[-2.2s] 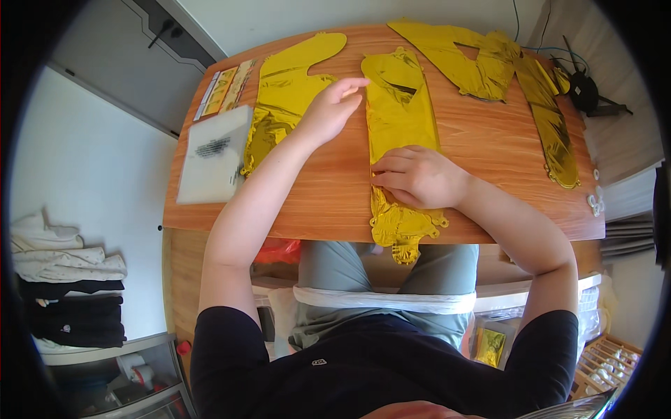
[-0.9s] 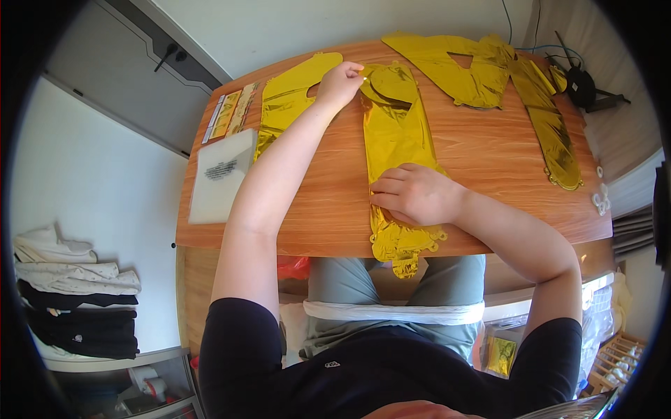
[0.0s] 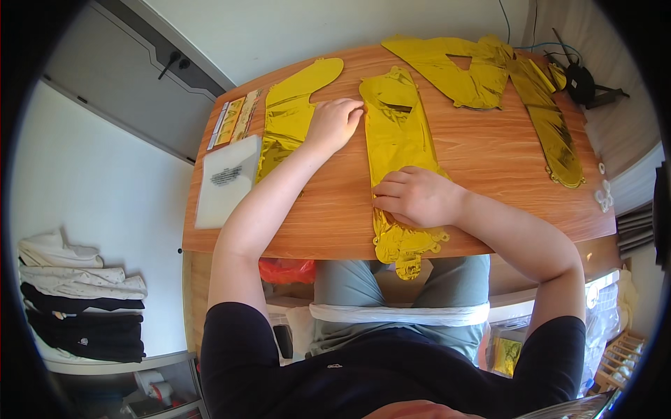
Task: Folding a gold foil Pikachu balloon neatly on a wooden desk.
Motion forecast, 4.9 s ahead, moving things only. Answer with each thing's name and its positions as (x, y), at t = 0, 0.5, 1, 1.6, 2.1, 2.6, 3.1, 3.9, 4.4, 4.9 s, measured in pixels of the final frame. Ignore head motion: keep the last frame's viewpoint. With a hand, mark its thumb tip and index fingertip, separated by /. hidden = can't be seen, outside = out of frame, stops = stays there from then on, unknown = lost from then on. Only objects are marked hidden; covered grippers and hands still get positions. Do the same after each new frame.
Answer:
left hand: (358, 112)/(359, 105) (365, 116)/(361, 107) (363, 115)/(360, 101) (385, 171)/(398, 139) stops
right hand: (392, 215)/(382, 204) (395, 213)/(383, 204) (394, 215)/(378, 203) (393, 214)/(380, 204) (440, 148)/(434, 137) (436, 156)/(431, 151) (430, 160)/(421, 151) (392, 221)/(384, 215) (390, 222)/(364, 207) (388, 224)/(363, 209)

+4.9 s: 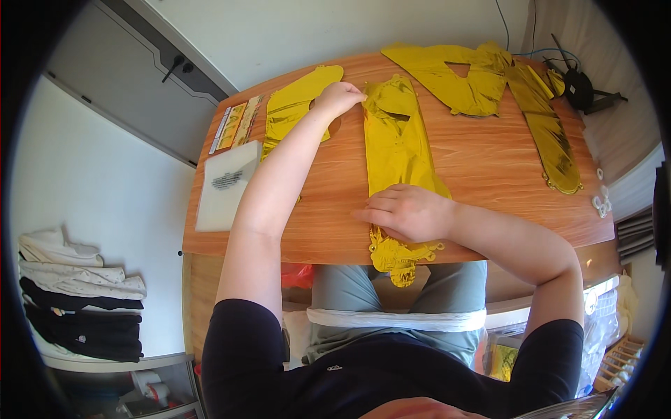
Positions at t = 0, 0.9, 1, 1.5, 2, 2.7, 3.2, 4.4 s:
left hand: (365, 96)/(359, 98) (369, 121)/(362, 107) (370, 121)/(364, 110) (371, 123)/(366, 110) (370, 125)/(364, 105) (373, 141)/(354, 93) (373, 159)/(369, 132) (400, 187)/(411, 153)

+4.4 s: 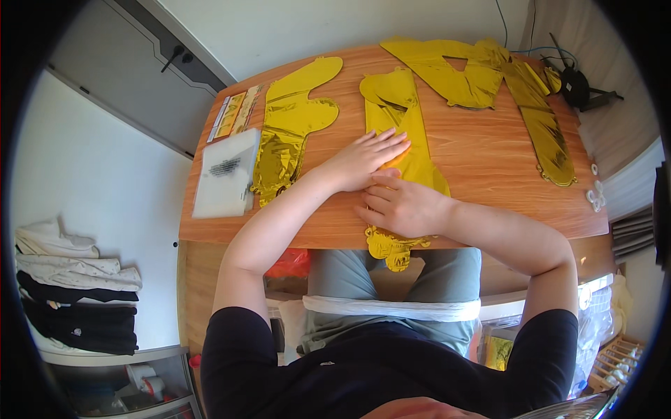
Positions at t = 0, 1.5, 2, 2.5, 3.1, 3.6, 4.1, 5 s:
gold foil balloon: (407, 162) (420, 170) (406, 173) stops
right hand: (379, 217)/(365, 207) (448, 187)/(462, 191) (428, 197)/(414, 183) (452, 214)/(430, 203) (439, 197)/(424, 197) (422, 197)/(414, 186) (418, 205)/(416, 193) (424, 214)/(423, 162)

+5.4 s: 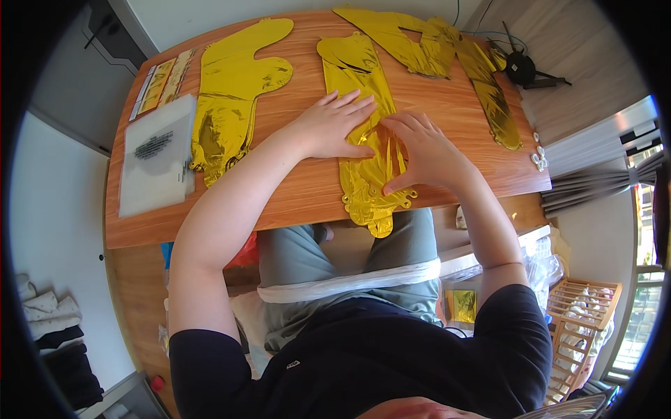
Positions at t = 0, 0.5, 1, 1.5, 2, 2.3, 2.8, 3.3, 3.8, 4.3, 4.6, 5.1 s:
gold foil balloon: (371, 134) (368, 133) (365, 132) (365, 133) (365, 134) (365, 135) (373, 135) (377, 154) (382, 167) stops
right hand: (390, 187)/(385, 121) (610, 285)/(583, 263) (521, 417)/(509, 394) (544, 393)/(556, 371) (518, 393)/(536, 379) (479, 338)/(493, 337) (422, 159)/(404, 150) (422, 187)/(409, 175) (419, 224)/(411, 196) (412, 212)/(392, 198) (411, 211)/(392, 199) (416, 217)/(396, 204)

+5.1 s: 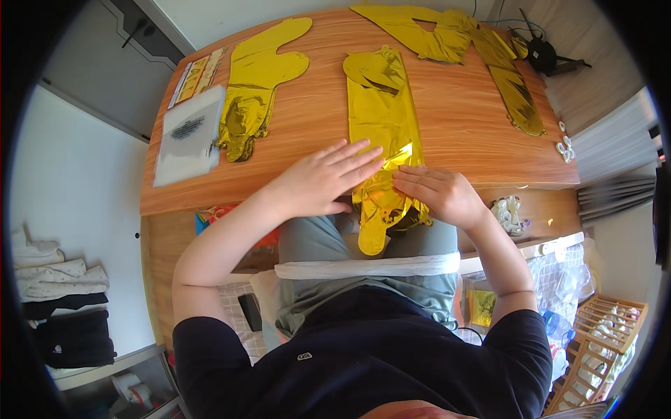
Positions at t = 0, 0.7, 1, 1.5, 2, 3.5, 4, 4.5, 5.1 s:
gold foil balloon: (388, 145) (385, 148) (385, 148) (385, 148) (383, 144) (378, 116) stops
left hand: (349, 210)/(380, 161) (361, 190)/(390, 173) unknown
right hand: (425, 197)/(400, 180) (420, 200)/(401, 167) (424, 198)/(400, 166) (413, 200)/(399, 184) (418, 170)/(407, 154) (399, 141)/(405, 143) (399, 140)/(405, 143) (421, 162)/(426, 127) (427, 168)/(428, 156)

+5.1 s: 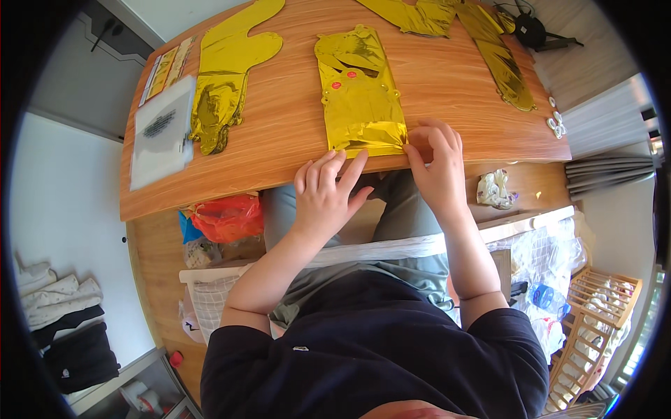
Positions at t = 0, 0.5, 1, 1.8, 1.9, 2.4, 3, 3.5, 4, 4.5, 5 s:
gold foil balloon: (360, 94) (359, 95) (361, 101) (356, 105) (356, 110) (357, 106) (372, 123) (375, 131) (371, 135) stops
left hand: (367, 187)/(365, 155) (362, 174)/(358, 138) (366, 137)/(351, 98) (347, 140)/(343, 101) (346, 141)/(340, 105) (349, 142)/(340, 105) (327, 200)/(323, 159) (338, 184)/(346, 177) (331, 178)/(359, 144) (330, 178)/(361, 137) (336, 182)/(359, 142)
right hand: (416, 146)/(416, 134) (407, 173)/(404, 154) (393, 183)/(388, 170) (356, 188)/(346, 177) (354, 192)/(344, 181) (371, 170)/(359, 157) (413, 186)/(410, 181) (421, 188)/(422, 190) (421, 193)/(422, 193) (410, 172)/(401, 137) (412, 170)/(396, 145)

